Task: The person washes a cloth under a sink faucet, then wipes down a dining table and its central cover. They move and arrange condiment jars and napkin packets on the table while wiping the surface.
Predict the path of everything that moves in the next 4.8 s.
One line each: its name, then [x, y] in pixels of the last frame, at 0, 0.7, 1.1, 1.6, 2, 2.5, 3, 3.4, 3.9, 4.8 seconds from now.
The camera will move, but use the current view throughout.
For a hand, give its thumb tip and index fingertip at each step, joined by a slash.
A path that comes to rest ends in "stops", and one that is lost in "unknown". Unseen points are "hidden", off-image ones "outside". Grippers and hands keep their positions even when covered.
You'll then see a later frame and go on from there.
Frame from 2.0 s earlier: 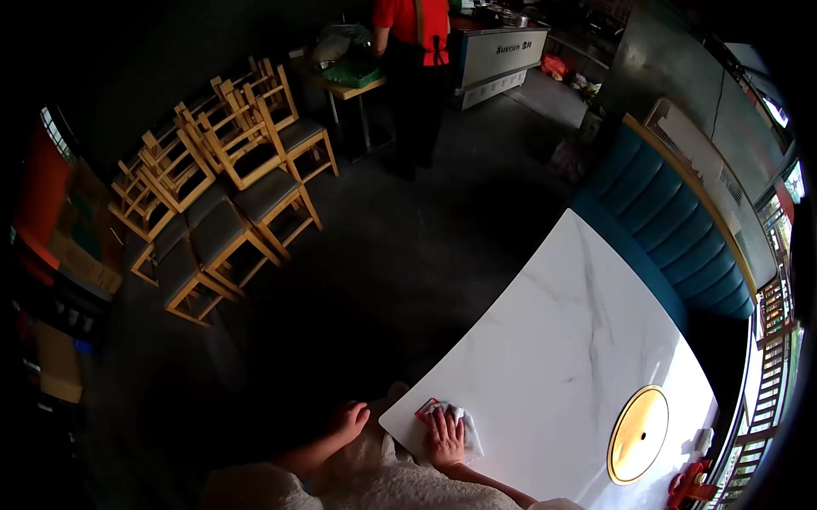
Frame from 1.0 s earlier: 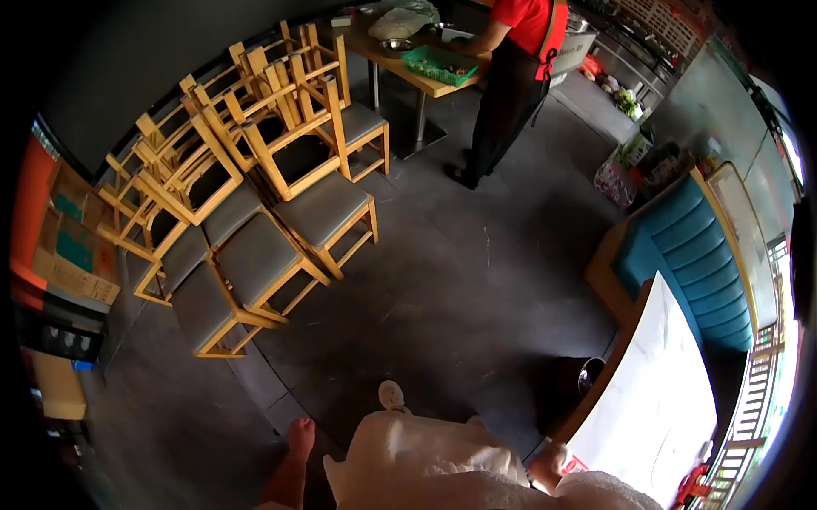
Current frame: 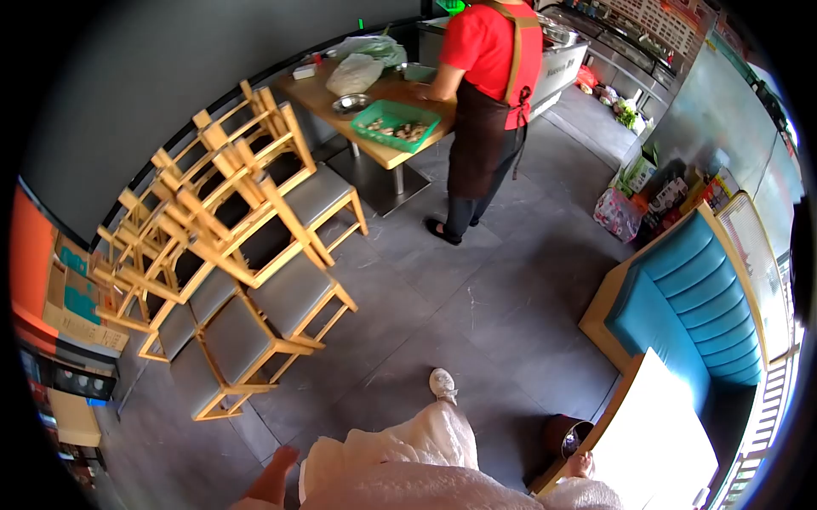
white cleaning cloth: [574, 465] [648, 361] [641, 369] [577, 320] [516, 278] [393, 378] [364, 389] [190, 419] [210, 416] [101, 340]
left hand: [299, 456]/[295, 453] [406, 372]/[399, 375] [422, 359]/[417, 362] [365, 405]/[365, 412] [362, 487]/[366, 489] [317, 507]/[323, 506] [255, 485]/[258, 481] outside [164, 483]/[168, 484] [97, 356]/[99, 356]
right hand: [571, 462]/[572, 463] [642, 351]/[644, 344] [636, 361]/[637, 361] [565, 442]/[568, 439] [499, 293]/[501, 289] [383, 361]/[380, 359] [344, 380]/[347, 372] [188, 417]/[188, 418] [204, 413]/[206, 408] [100, 331]/[101, 329]

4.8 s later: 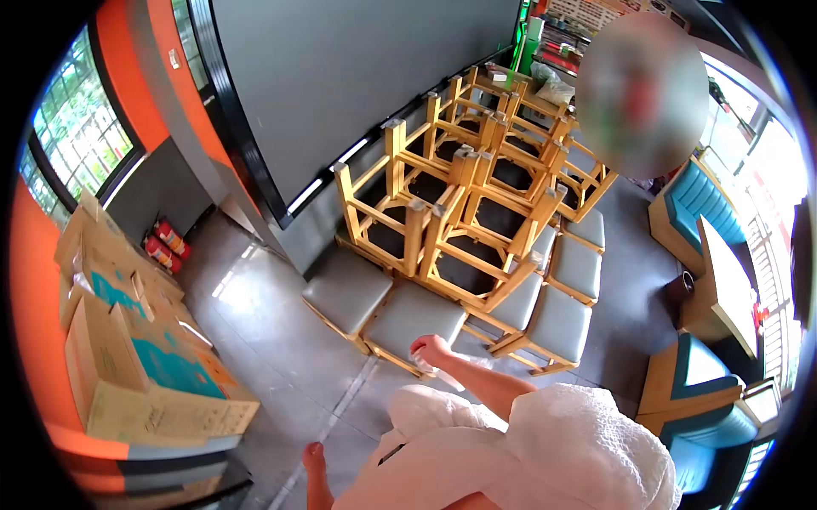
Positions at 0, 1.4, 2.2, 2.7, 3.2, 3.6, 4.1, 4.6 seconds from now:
white cleaning cloth: [431, 366] [177, 180] [250, 90] [326, 48] [389, 68] [390, 73] [390, 77] [390, 69]
left hand: [318, 443]/[317, 443] [154, 166]/[163, 163] [250, 86]/[254, 89] [329, 42]/[333, 45] [398, 62]/[397, 68] [401, 68]/[398, 74] [402, 77]/[400, 81] [395, 67]/[395, 71]
right hand: [420, 348]/[412, 349] [195, 194]/[199, 197] [269, 103]/[270, 106] [339, 52]/[340, 54] [406, 50]/[406, 52] [394, 71]/[397, 76] [401, 71]/[399, 76] [399, 59]/[399, 65]

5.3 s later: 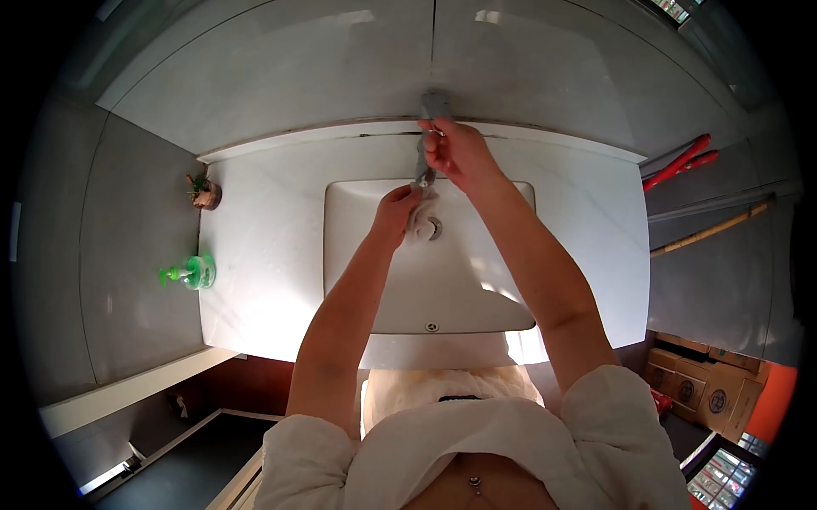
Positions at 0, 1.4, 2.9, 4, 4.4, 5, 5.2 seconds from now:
left hand: [419, 191]/[423, 188] [407, 202]/[424, 197] [412, 221]/[409, 206] [393, 204]/[423, 204] [401, 211]/[407, 217] [407, 203]/[399, 183] [416, 223]/[413, 219]
right hand: [437, 117]/[419, 126] [409, 189]/[419, 190] [424, 176]/[413, 182] [382, 230]/[390, 219] [415, 179]/[412, 181] [410, 211]/[405, 199] [425, 189]/[423, 183]

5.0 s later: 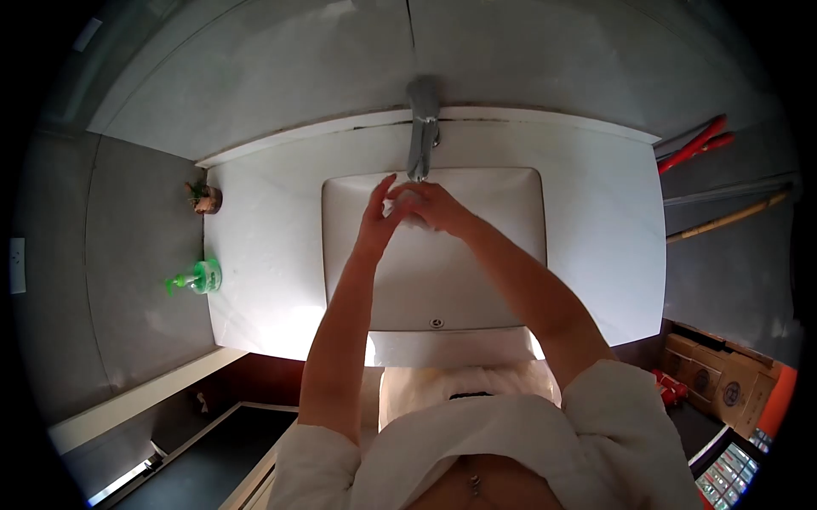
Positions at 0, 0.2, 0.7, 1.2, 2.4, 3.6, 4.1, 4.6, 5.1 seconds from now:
white cleaning cloth: [410, 210] [421, 207] [405, 199] [403, 199] [409, 202] [428, 195] [441, 243] [455, 282] [431, 259]
left hand: [403, 198]/[394, 177] [414, 217]/[412, 213] [394, 193]/[424, 190] [386, 194]/[407, 186] [407, 197]/[405, 194] [442, 182]/[437, 182] [429, 217]/[436, 204] [449, 231]/[463, 235] [435, 213]/[448, 220]
right hand: [406, 206]/[401, 193] [422, 181]/[420, 175] [404, 206]/[405, 192] [395, 201]/[409, 194] [406, 200]/[393, 187] [444, 138]/[437, 106] [451, 227]/[424, 240] [449, 267]/[442, 274] [422, 281]/[431, 278]

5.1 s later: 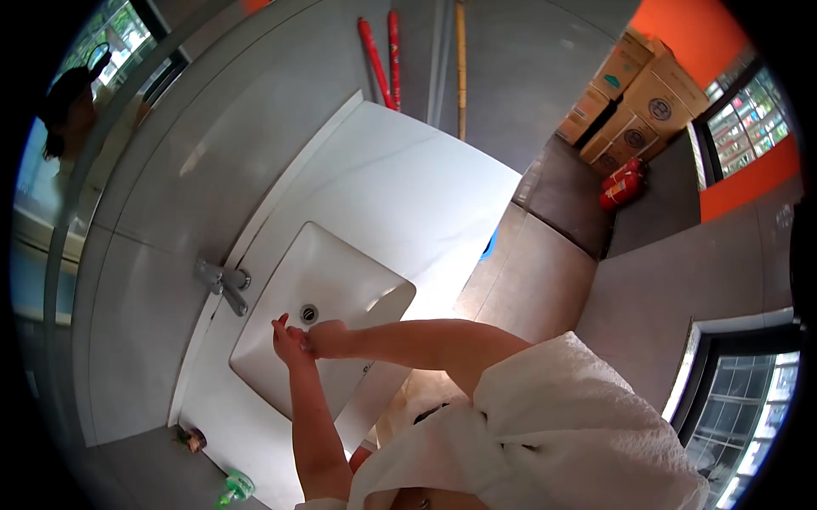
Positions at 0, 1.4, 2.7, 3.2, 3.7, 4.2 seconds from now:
white cleaning cloth: [304, 342] [641, 127] outside outside outside outside
left hand: [273, 317]/[288, 312] [641, 116]/[635, 114] outside outside outside outside
right hand: [315, 358]/[320, 351] [644, 128]/[639, 129] outside outside outside outside

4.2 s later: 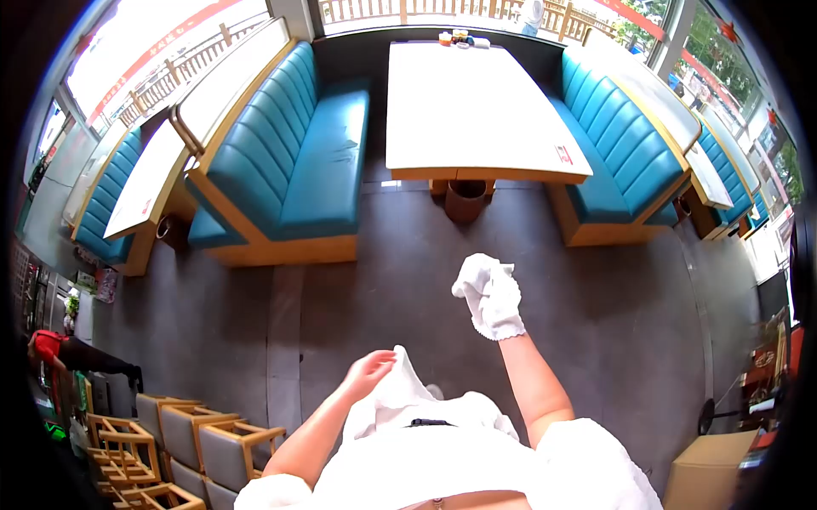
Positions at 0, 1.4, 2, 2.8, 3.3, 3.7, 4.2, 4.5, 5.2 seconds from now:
white cleaning cloth: [488, 295] [401, 123] [488, 149] [463, 140] [477, 107] [404, 92] [400, 90] [426, 82] [478, 104]
left hand: [393, 364]/[396, 355] [375, 152]/[377, 154] [389, 163]/[379, 164] [391, 132]/[381, 140] [392, 127]/[384, 130] [391, 125]/[384, 127] [392, 123]/[384, 127] [393, 125]/[384, 128] [387, 144]/[378, 146]
right hand: [490, 266]/[482, 276] [382, 134]/[385, 132] [483, 153]/[489, 141] [443, 155]/[440, 144] [469, 110]/[475, 104] [400, 92]/[398, 87] [390, 88]/[389, 85] [409, 82]/[412, 78] [476, 105]/[478, 96]

